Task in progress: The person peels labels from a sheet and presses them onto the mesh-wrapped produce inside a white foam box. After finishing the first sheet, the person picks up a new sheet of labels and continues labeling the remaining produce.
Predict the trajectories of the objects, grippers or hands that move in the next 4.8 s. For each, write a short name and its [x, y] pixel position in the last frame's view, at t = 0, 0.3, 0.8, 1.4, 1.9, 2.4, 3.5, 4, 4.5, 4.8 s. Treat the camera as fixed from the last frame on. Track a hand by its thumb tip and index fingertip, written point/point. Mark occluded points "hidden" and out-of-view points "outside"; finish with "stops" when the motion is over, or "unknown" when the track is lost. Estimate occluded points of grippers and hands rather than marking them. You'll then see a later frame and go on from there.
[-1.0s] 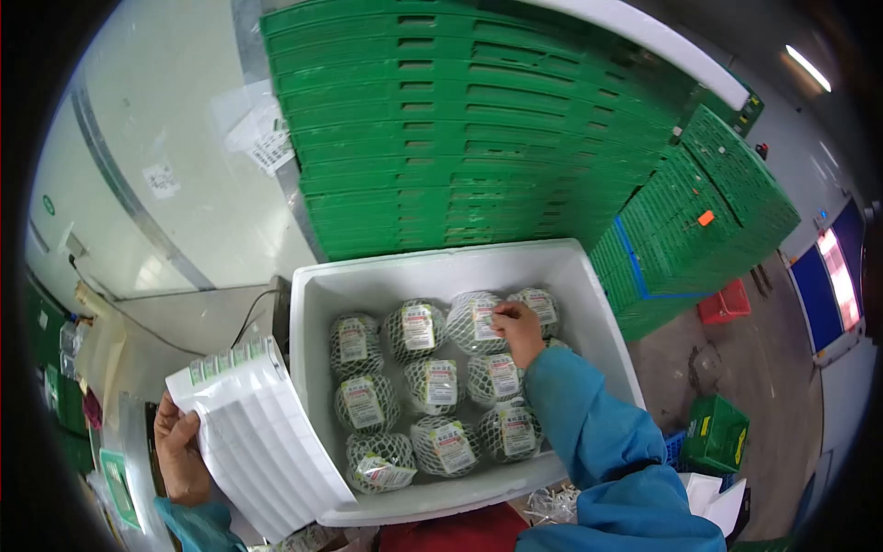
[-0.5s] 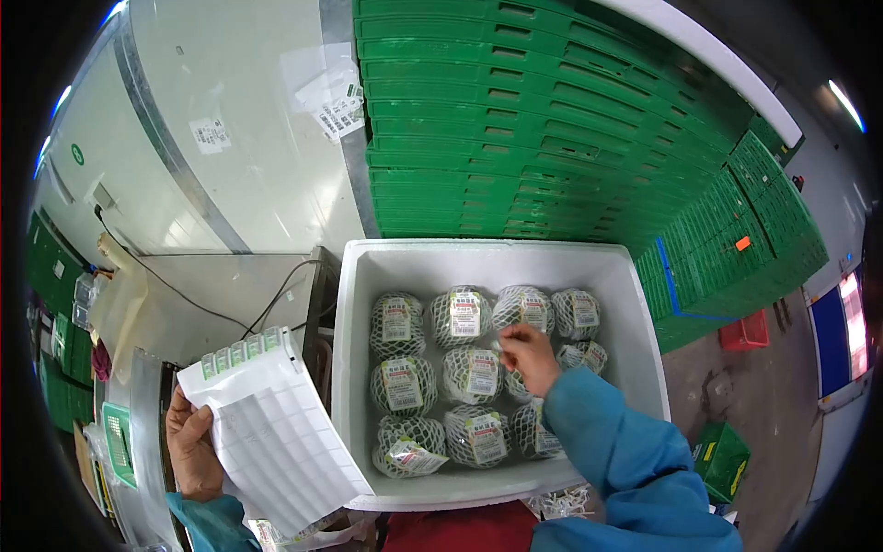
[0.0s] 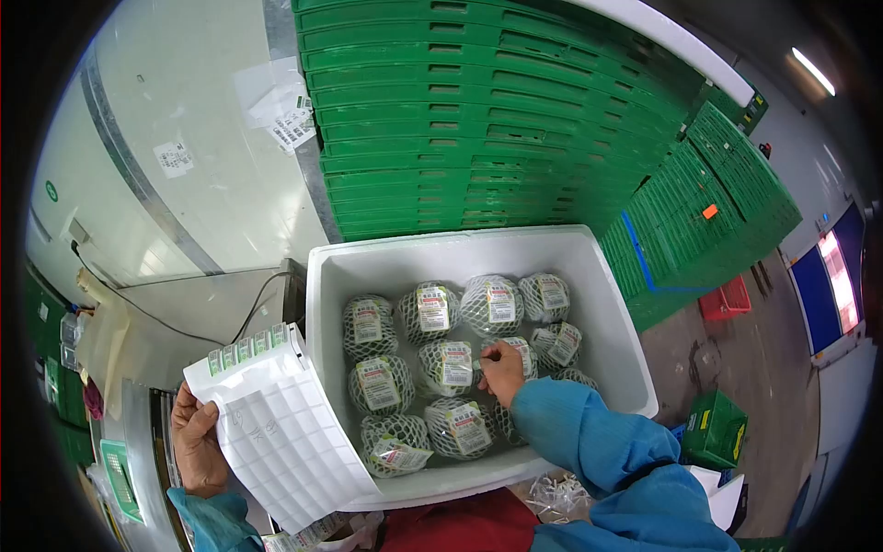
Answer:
white label sheet with green stickers: [279, 428] [284, 429] [275, 440] [291, 430] [281, 438] [300, 437] [311, 437] [356, 441] [371, 470] [366, 479]
left hand: [215, 407]/[206, 372] [220, 409]/[213, 372] [212, 419]/[202, 382] [228, 407]/[220, 372] [223, 410]/[215, 376] [240, 403]/[234, 369] [258, 404]/[252, 367] [305, 399]/[307, 364] [358, 399]/[358, 386] [352, 399]/[355, 397]
right hand: [480, 359]/[483, 355] [477, 362]/[478, 354] [482, 379]/[479, 366] [487, 377]/[482, 359] [485, 383]/[477, 357] [483, 382]/[472, 360] [483, 387]/[471, 354] [463, 342]/[436, 334] [384, 394]/[378, 369] [395, 428]/[395, 425]

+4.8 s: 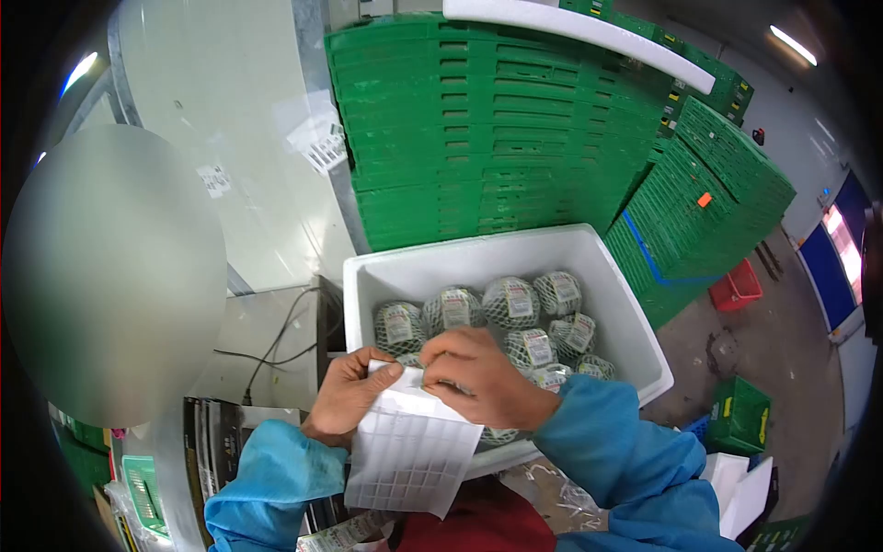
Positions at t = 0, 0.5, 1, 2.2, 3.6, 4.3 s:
white label sheet with green stickers: [411, 444] [421, 445] [331, 448] [343, 495] [339, 471] [251, 385]
left hand: [398, 369]/[399, 369] [435, 394]/[433, 389] [302, 387]/[298, 383] [323, 446]/[318, 443] [318, 419]/[315, 416] [192, 334]/[196, 335]
right hand: [439, 385]/[438, 382] [527, 396]/[530, 395] [527, 399]/[528, 394] [439, 331]/[443, 336] [463, 408]/[465, 410] [454, 405]/[454, 393]

